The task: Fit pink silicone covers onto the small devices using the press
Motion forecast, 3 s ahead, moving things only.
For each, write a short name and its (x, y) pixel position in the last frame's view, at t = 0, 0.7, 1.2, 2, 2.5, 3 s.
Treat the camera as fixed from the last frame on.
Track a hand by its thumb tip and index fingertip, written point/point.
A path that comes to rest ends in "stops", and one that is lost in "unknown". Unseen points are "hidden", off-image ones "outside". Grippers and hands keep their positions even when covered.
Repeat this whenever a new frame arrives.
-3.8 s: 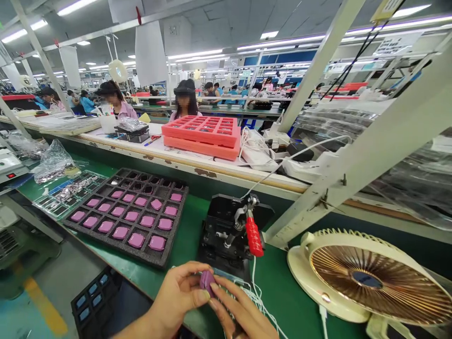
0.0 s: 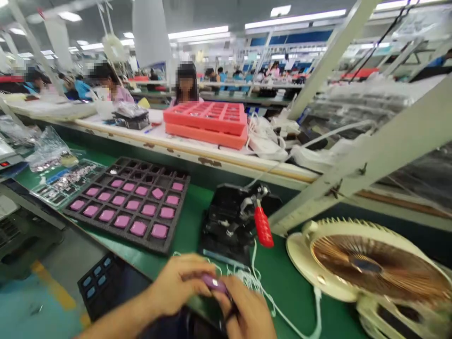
small pink device: (213, 283) (212, 275) (219, 273) (228, 281) (228, 269) (195, 271)
black tweezers: (230, 312) (231, 316) (251, 283) (333, 319) (329, 216) hidden
red press lever: (263, 226) (263, 226) (263, 226) (263, 226) (280, 165) (286, 169)
left hand: (216, 294)/(220, 277) (211, 279)/(219, 270) (214, 288)/(218, 256) (222, 280)/(232, 283) (225, 275)/(234, 273) (194, 273)/(199, 260)
right hand: (219, 297)/(210, 289) (216, 282)/(209, 274) (226, 267)/(223, 289) (283, 268)/(289, 243) (320, 196)/(324, 178) (235, 249)/(223, 237)

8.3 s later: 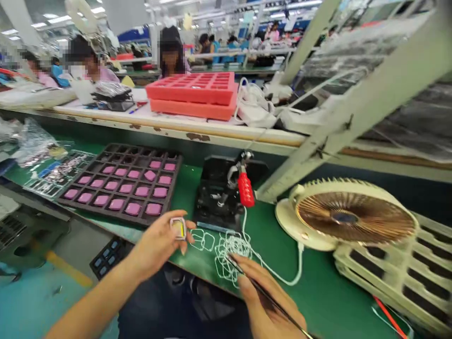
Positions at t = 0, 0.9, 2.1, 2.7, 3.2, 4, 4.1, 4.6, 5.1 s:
small pink device with yellow-edged battery: (178, 228) (202, 261) (210, 266) (217, 272) (222, 277) (216, 247) (217, 248) (216, 251) (217, 258)
pink back cover with black inside: hidden hidden hidden hidden outside (220, 268) (221, 268) (220, 271) hidden
black tweezers: hidden (249, 319) (349, 319) outside outside (243, 269) (244, 270) (242, 275) (241, 286)
left hand: (175, 218)/(184, 211) (214, 263)/(218, 250) (212, 259)/(212, 244) unknown

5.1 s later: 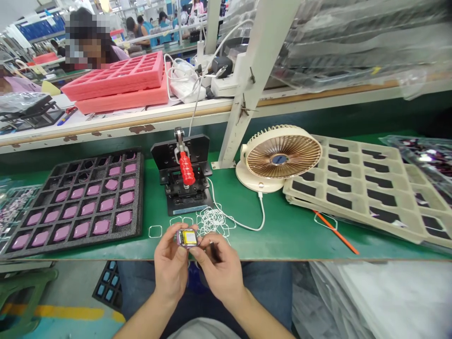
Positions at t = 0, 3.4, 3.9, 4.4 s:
small pink device with yellow-edged battery: (188, 238) (174, 243) (171, 247) (172, 241)
black tweezers: (214, 252) hidden (206, 278) (196, 280)
left hand: (182, 246)/(177, 228) (176, 255)/(174, 230) (179, 269)/(165, 235) (177, 256)/(170, 230)

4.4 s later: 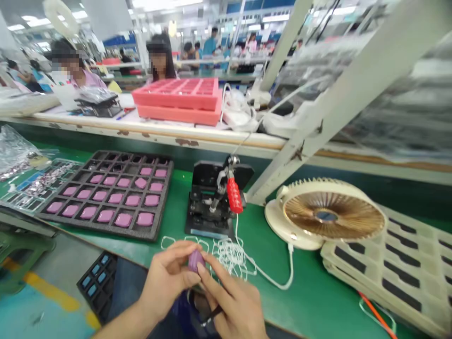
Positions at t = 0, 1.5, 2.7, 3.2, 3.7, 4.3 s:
small pink device with yellow-edged battery: (194, 261) (191, 232) (193, 262) (212, 281) (200, 259) (213, 227)
pink back cover with black inside: (199, 262) (194, 234) (196, 263) (213, 281) (200, 258) (213, 226)
black tweezers: (213, 315) (215, 270) hidden hidden hidden hidden
red press lever: (234, 195) (234, 195) (234, 195) (234, 195) (234, 195) (242, 151)
left hand: (199, 280)/(195, 249) (189, 221)/(191, 214) (193, 254)/(198, 248) (211, 291)/(215, 265) (200, 262)/(208, 260) (213, 235)/(218, 228)
right hand: (213, 282)/(199, 266) (194, 243)/(193, 230) unknown

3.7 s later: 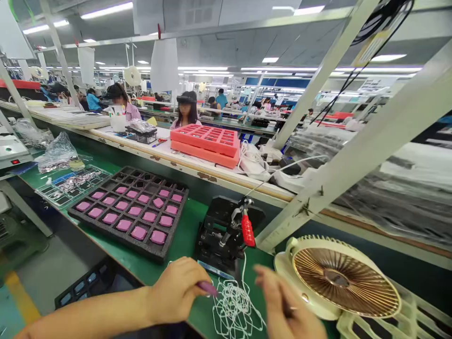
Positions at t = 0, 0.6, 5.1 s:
small pink device with yellow-edged battery: (207, 288) (219, 262) hidden
pink back cover with black inside: (208, 287) (220, 261) hidden
red press lever: (247, 231) (259, 196) (247, 230)
left hand: (207, 290)/(215, 290) (218, 271)/(224, 264) (207, 266)/(205, 251)
right hand: (264, 269)/(258, 253) (269, 186)/(265, 178) (246, 314)/(240, 308)

